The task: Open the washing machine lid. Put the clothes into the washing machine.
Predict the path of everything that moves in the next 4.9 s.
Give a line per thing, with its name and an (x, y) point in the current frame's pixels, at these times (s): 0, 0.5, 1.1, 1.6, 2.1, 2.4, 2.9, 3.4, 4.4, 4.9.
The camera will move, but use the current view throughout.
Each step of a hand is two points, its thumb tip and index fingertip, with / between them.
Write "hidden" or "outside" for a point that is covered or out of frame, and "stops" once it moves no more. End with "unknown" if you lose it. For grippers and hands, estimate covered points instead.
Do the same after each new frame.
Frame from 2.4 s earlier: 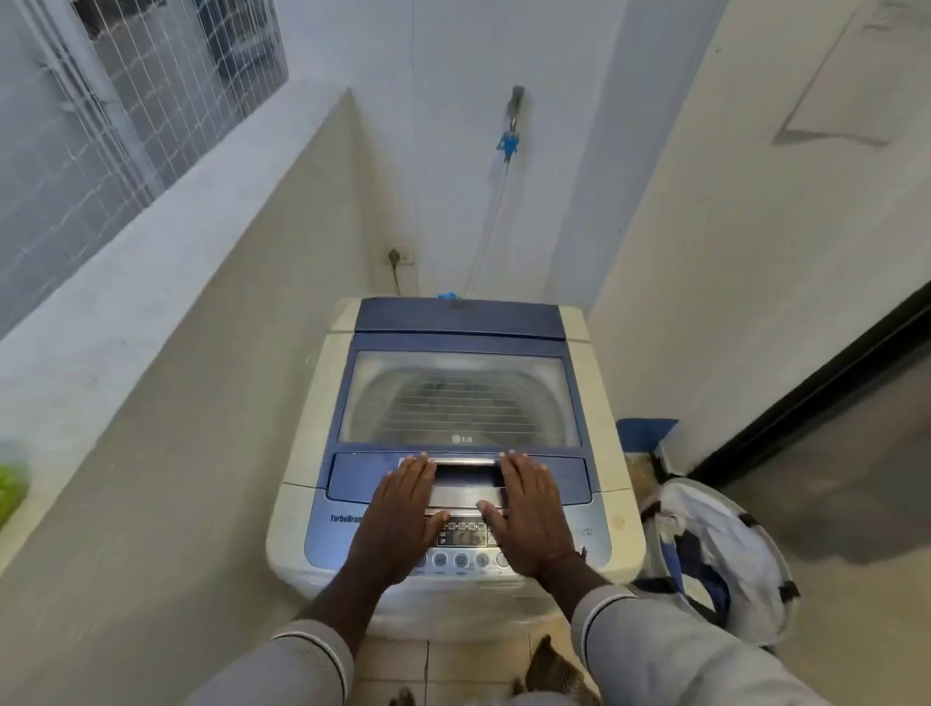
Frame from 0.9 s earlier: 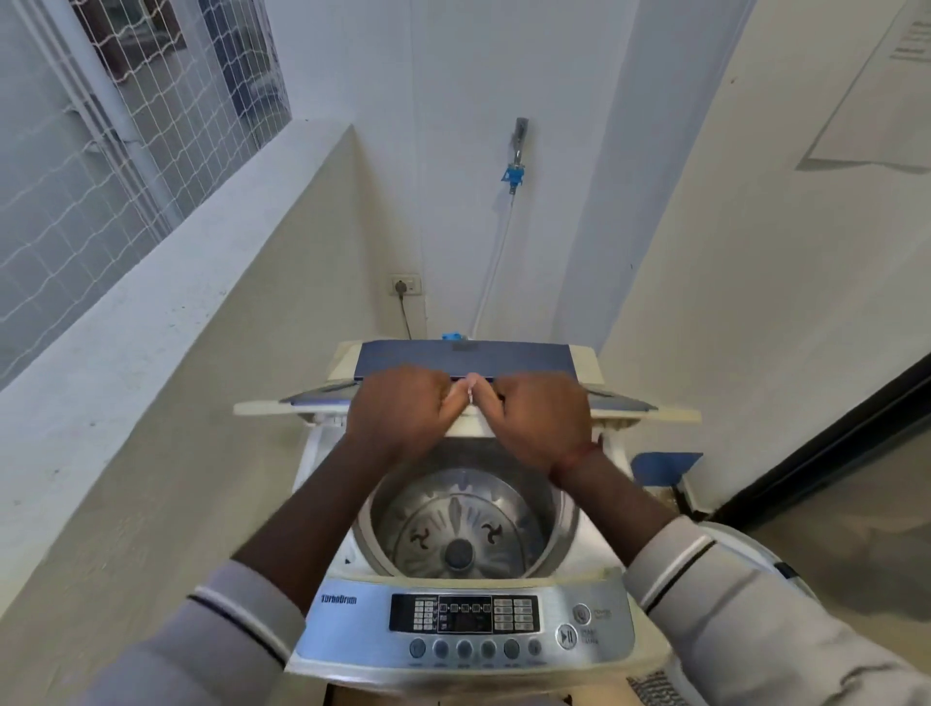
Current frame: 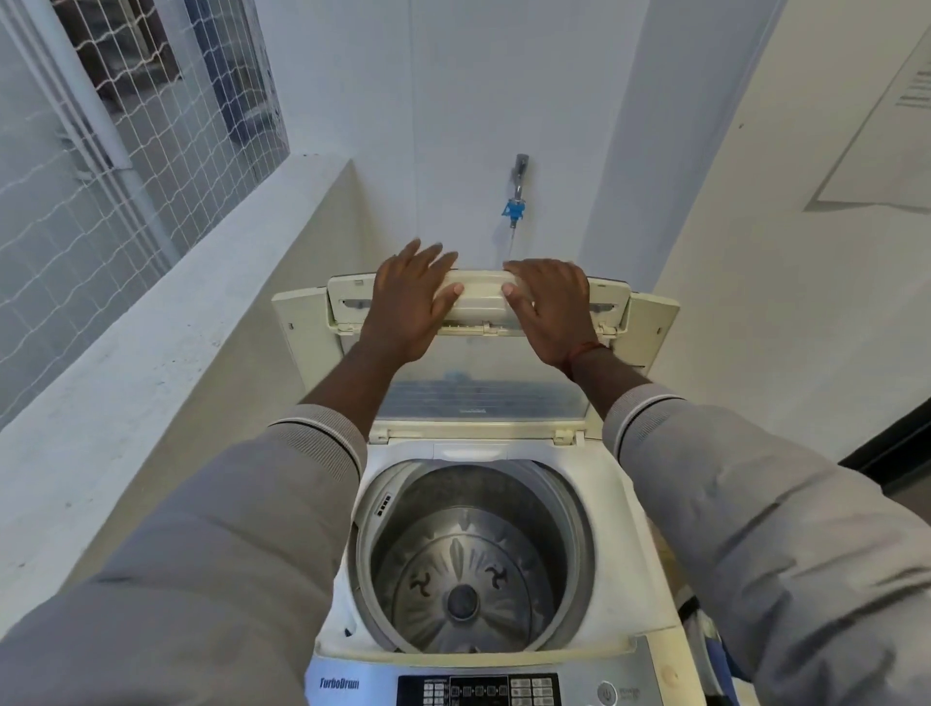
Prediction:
bunch of blue and light grey clothes: (739, 672) (739, 672) (739, 672) (739, 672) (739, 672) (739, 672) (739, 672) (739, 672) (739, 672) (735, 648)
left hand: (453, 281)/(449, 256) (450, 274)/(442, 240) (454, 304)/(439, 258) (457, 393)/(415, 329) (466, 494)/(419, 405) (480, 570)/(424, 442) (547, 544)/(509, 448) (904, 667)/(837, 545) (820, 669)/(802, 628) (729, 692)/(736, 671)
right hand: (513, 282)/(509, 269) (509, 272)/(512, 248) (501, 309)/(526, 259) (487, 388)/(530, 327) (517, 503)/(569, 421) (529, 542)/(581, 456) (632, 554)/(693, 486) outside (859, 683)/(899, 644) outside

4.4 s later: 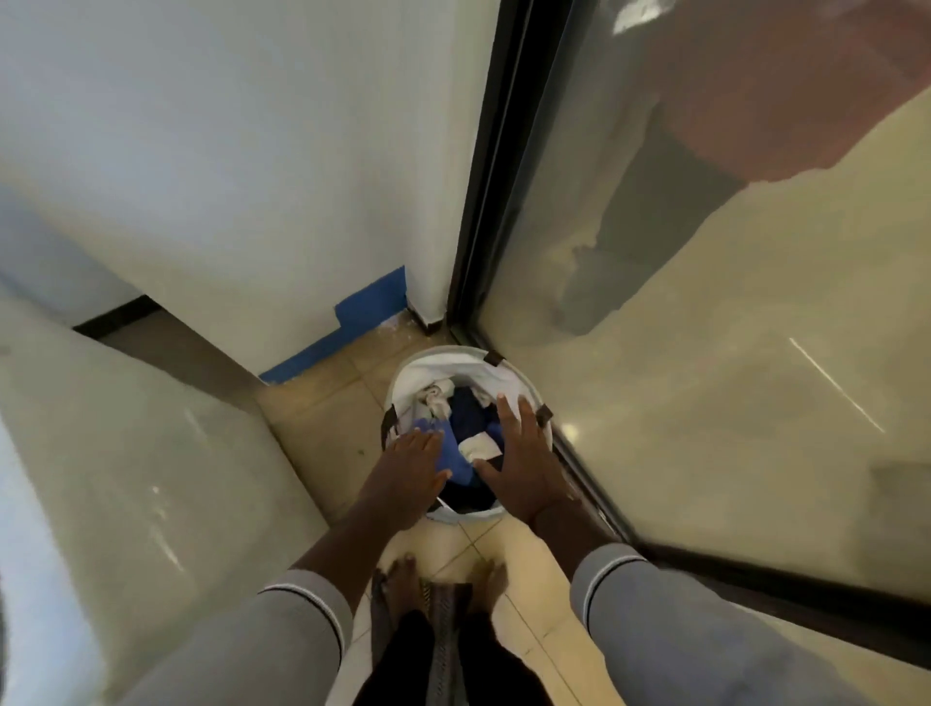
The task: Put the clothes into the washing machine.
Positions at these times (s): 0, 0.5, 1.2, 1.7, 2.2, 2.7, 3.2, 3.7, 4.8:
bunch of blue and light grey clothes: (455, 434) (448, 427) (464, 428) (488, 451) (518, 423) (264, 299) hidden outside (22, 637)
left hand: (448, 464)/(438, 423) (452, 464)/(458, 439) (482, 447)/(483, 449) (480, 431)/(493, 375) (601, 403)/(541, 353) unknown
right hand: (475, 461)/(505, 397) (470, 481)/(475, 462) (475, 445)/(478, 431) (508, 397)/(514, 409) (609, 378)/(625, 272) unknown

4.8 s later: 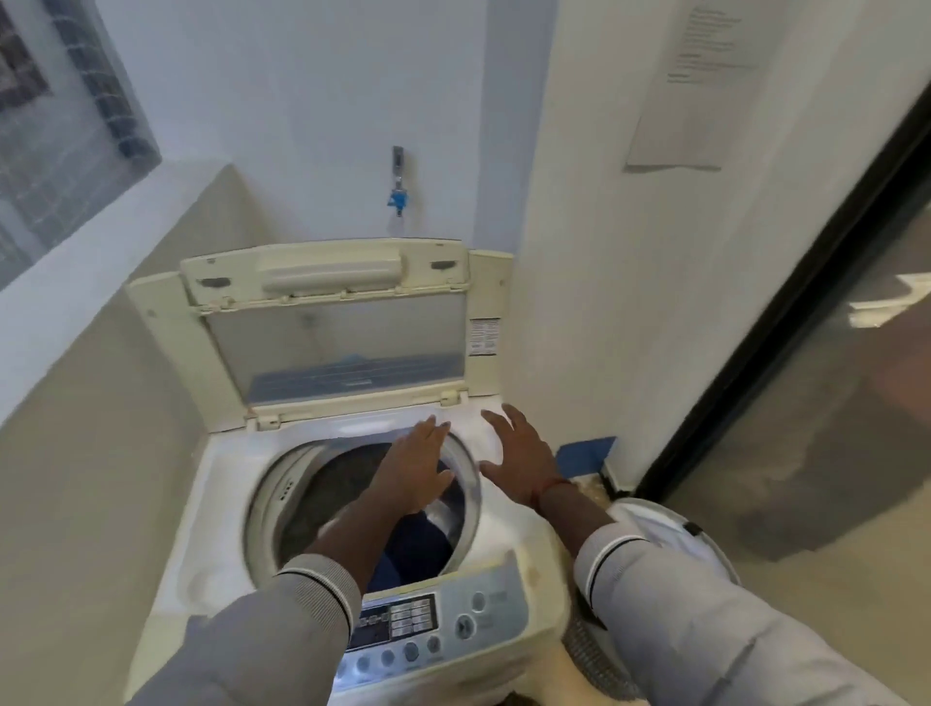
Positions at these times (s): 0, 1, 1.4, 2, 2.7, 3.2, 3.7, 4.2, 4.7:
bunch of black clothes: (676, 621) (676, 621) (648, 597) (640, 610) (743, 564) (818, 450) (549, 323) (380, 386) (401, 536)
left hand: (454, 466)/(446, 415) (717, 549)/(701, 513) (646, 608)/(634, 596) (645, 611)/(636, 609) (777, 501)/(781, 490) (883, 428)/(814, 380) (586, 219)/(592, 178) (364, 322)/(363, 286) (346, 520)/(334, 449)
right hand: (475, 465)/(485, 411) (743, 557)/(751, 524) (671, 622)/(679, 605) (679, 629)/(671, 623) (790, 517)/(785, 516) (875, 390)/(879, 374) (634, 179)/(625, 154) (376, 300)/(375, 283) (391, 504)/(398, 432)

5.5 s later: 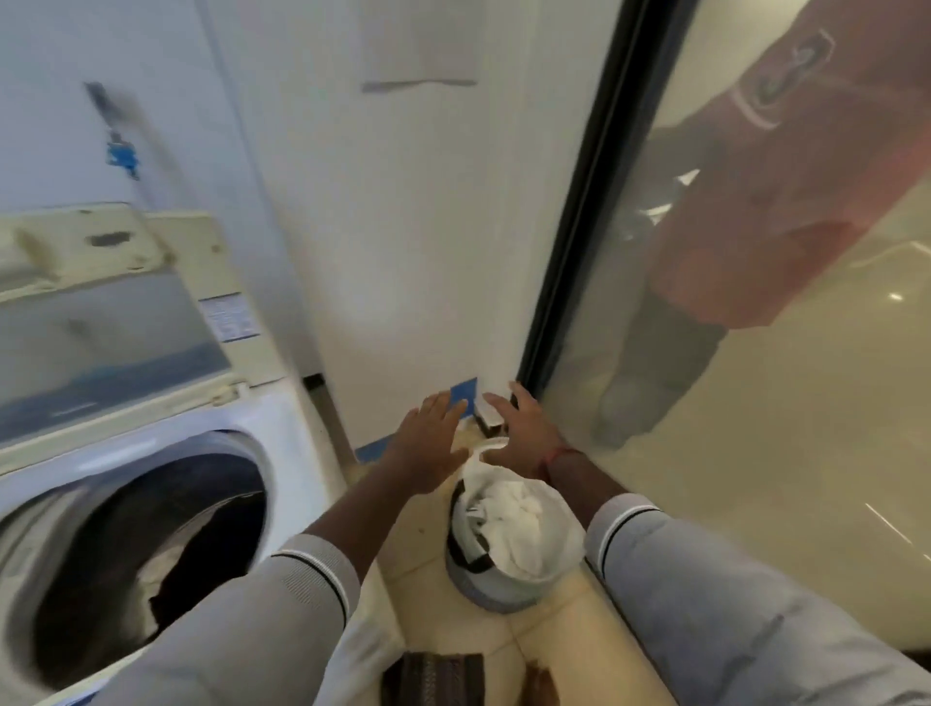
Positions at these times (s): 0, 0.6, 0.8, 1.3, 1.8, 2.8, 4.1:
denim garment bunched with white cloth: (509, 521) (509, 521) (509, 521) (500, 534) (513, 522) (554, 460) (605, 430)
left hand: (469, 442)/(458, 392) (538, 521)/(523, 507) (529, 549)/(516, 542) (493, 552)/(488, 530) (509, 543)/(502, 545) (566, 472)/(565, 469) (631, 338)/(608, 331)
right hand: (482, 457)/(488, 392) (555, 523)/(559, 487) (539, 555)/(542, 530) (516, 580)/(524, 543) (517, 553)/(521, 547) (568, 477)/(570, 475) (629, 332)/(645, 317)

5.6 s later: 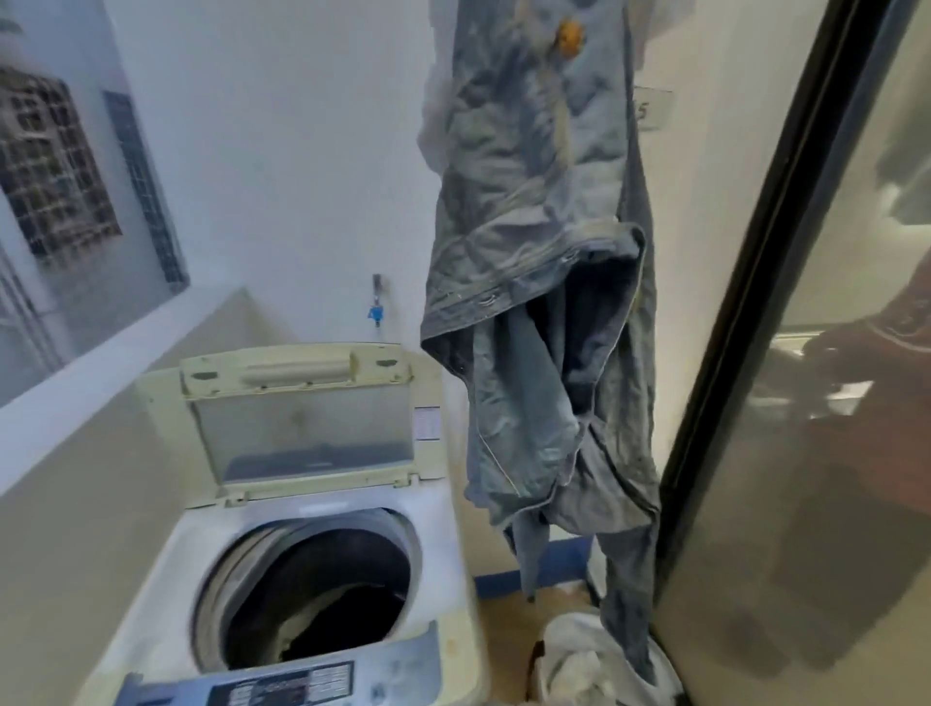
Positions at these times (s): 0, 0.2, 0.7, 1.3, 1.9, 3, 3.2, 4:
denim garment bunched with white cloth: hidden hidden hidden (264, 455) (340, 619) (330, 637) stops

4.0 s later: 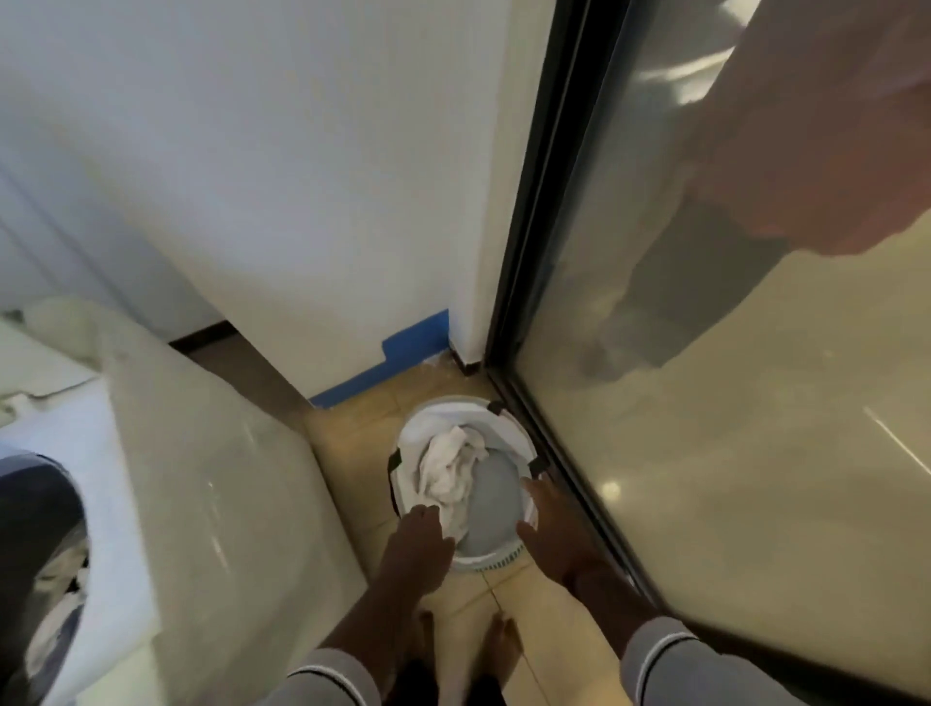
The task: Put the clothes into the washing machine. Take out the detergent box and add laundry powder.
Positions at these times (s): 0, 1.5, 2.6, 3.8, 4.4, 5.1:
white garment: (448, 473) (471, 489) outside (60, 584) stops
left hand: (449, 528)/(432, 502) (480, 518)/(476, 494) unknown
right hand: (517, 529)/(524, 486) (474, 517)/(468, 491) unknown

